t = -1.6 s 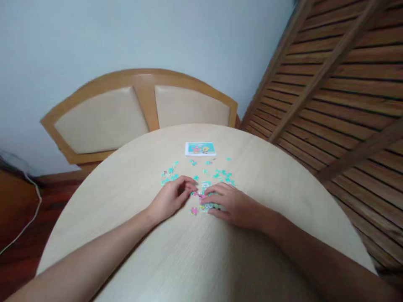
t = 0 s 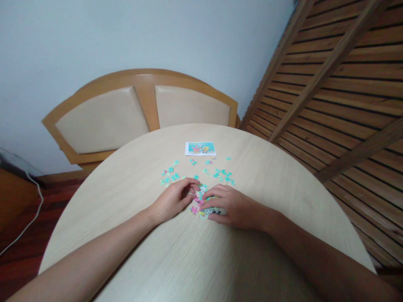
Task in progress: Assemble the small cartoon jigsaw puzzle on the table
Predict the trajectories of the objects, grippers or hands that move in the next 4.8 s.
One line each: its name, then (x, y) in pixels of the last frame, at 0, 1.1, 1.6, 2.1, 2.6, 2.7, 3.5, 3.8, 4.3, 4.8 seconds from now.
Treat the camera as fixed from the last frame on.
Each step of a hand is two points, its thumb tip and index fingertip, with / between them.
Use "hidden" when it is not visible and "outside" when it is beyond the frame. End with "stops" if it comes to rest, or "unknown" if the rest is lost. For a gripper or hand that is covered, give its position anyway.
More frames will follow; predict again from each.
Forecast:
pink puzzle piece: (195, 210) (195, 210) (195, 210) (195, 211) (194, 205) (195, 204) (198, 201) stops
left hand: (196, 196)/(201, 185) (194, 198)/(199, 190) (195, 200)/(199, 192) (197, 212)/(195, 202) (197, 207)/(195, 205) (198, 206)/(195, 204) (193, 195)/(192, 198) (195, 197)/(196, 190) (189, 186)/(190, 182) (180, 177)/(181, 169)
right hand: (209, 216)/(200, 210) (209, 214)/(201, 208) (209, 214)/(201, 208) (210, 211)/(201, 205) (210, 211)/(200, 204) (210, 211)/(200, 204) (210, 211)/(199, 204) (210, 211)/(199, 203) (210, 212)/(200, 201) (211, 199)/(206, 191)

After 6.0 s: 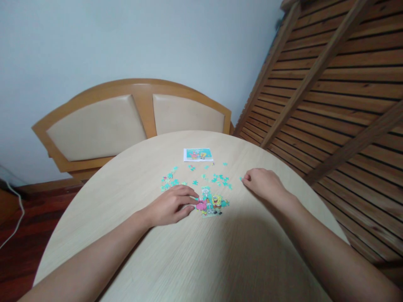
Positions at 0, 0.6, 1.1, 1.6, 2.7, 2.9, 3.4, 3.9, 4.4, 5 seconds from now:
partly assembled cartoon puzzle: (210, 204) (212, 206) (213, 207) (210, 209) (209, 213) stops
turquoise puzzle piece: (241, 179) (236, 199) (227, 195) (202, 197) (200, 200) (199, 199) (201, 200) (202, 202) (201, 197) (200, 198)
left hand: (194, 207)/(204, 207) (193, 209)/(203, 209) (194, 211)/(204, 211) (199, 198)/(200, 199) (198, 200)/(200, 202) (196, 200)/(198, 202) (200, 202)/(204, 199) (200, 202)/(202, 204) (198, 199)/(201, 202) (197, 197)/(202, 198)
right hand: (246, 178)/(247, 184) (241, 200)/(236, 199) (230, 198)/(224, 196) (204, 194)/(202, 195) (206, 208)/(196, 194) (206, 209)/(196, 194) (205, 200)/(202, 194) (204, 198)/(202, 195) (206, 199)/(202, 195) (206, 202)/(202, 197)

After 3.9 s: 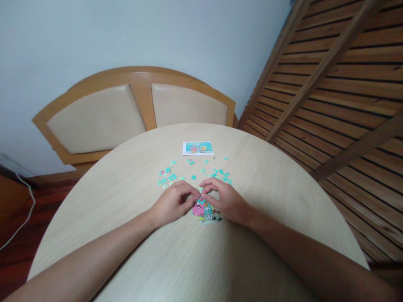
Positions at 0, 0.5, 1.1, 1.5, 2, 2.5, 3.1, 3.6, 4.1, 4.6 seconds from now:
turquoise puzzle piece: (200, 197) (200, 193) (199, 194) (198, 194) (198, 196) (198, 197) (196, 197) (194, 198) (192, 203) (191, 202)
left hand: (198, 198)/(201, 200) (196, 194)/(200, 197) (195, 192)/(201, 194) (195, 192)/(199, 194) (197, 198)/(199, 193) (195, 199)/(198, 194) (194, 196)/(196, 194) (192, 195)/(198, 194) (190, 201)/(194, 197) (189, 204)/(194, 199)
right hand: (203, 194)/(201, 190) (205, 194)/(200, 191) (205, 198)/(201, 192) (204, 201)/(199, 194) (204, 201)/(199, 193) (203, 202)/(199, 194) (203, 202)/(200, 198) stops

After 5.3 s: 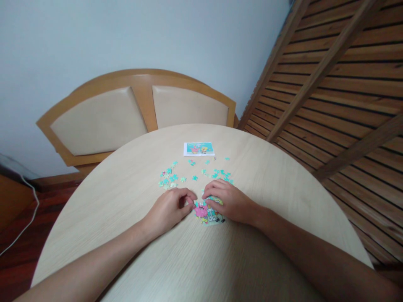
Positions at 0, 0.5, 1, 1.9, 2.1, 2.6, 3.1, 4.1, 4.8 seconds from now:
turquoise puzzle piece with pink patch: (164, 173) (164, 173) (163, 173) (196, 200) (199, 202) (199, 201) (199, 201) (198, 203) hidden
left hand: (192, 204)/(196, 203) (193, 205)/(198, 203) (164, 173)/(164, 172) (196, 197)/(198, 197) (199, 198)/(202, 201) (199, 198)/(202, 191) (199, 200)/(203, 191) (198, 203)/(204, 195) (200, 218)/(205, 215)
right hand: (205, 202)/(203, 201) (206, 203)/(200, 197) (213, 190)/(207, 179) (207, 212)/(200, 193) (206, 212)/(198, 193) (203, 214)/(197, 193) (203, 214)/(197, 193) (204, 213)/(197, 192) (219, 172)/(216, 170)

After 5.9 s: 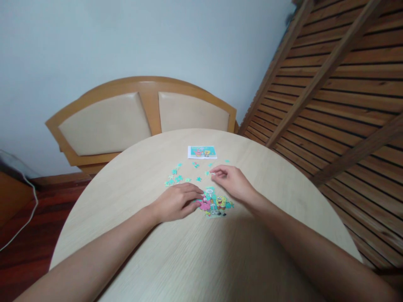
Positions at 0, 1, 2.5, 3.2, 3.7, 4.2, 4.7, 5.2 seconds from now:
pink and yellow-green puzzle piece: (211, 173) (206, 209) (206, 215) hidden hidden hidden hidden hidden
turquoise puzzle piece with dark marking: (195, 164) (195, 164) (195, 164) (196, 162) (193, 173) (192, 174) (204, 196) (200, 193)
left hand: (201, 204)/(206, 201) (206, 207)/(208, 210) (203, 212)/(206, 198) (204, 206)/(206, 198) (193, 192)/(195, 191) (190, 189)/(191, 186) (201, 196)/(203, 198) (197, 193)/(201, 194)
right hand: (212, 176)/(209, 174) (210, 216)/(204, 207) (211, 221)/(204, 206) (197, 163)/(196, 163) (193, 174)/(192, 172) (195, 175)/(190, 172) (208, 196)/(204, 195) (207, 212)/(203, 200)

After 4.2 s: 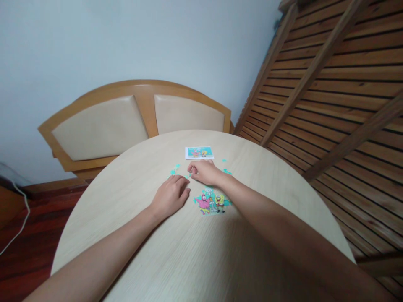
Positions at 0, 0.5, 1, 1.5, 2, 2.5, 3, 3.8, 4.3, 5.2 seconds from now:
turquoise puzzle piece with dark marking: (190, 174) (203, 194) (199, 191) (199, 194) (199, 193) (199, 194) (199, 193) (198, 195) (198, 195) hidden
left hand: (189, 189)/(189, 186) (200, 195)/(202, 197) (196, 193)/(199, 193) (197, 195)/(201, 197) (197, 194)/(203, 194) (198, 195)/(199, 198) (197, 194)/(200, 197) (197, 196)/(198, 199) (198, 198)/(198, 201) (178, 180)/(176, 182)
right hand: (193, 175)/(189, 173) (207, 195)/(203, 194) (206, 210)/(202, 199) (205, 211)/(201, 199) (205, 211)/(201, 199) (205, 211)/(200, 199) (205, 210)/(201, 199) (205, 210)/(200, 199) (206, 209)/(199, 197) (224, 183)/(219, 181)

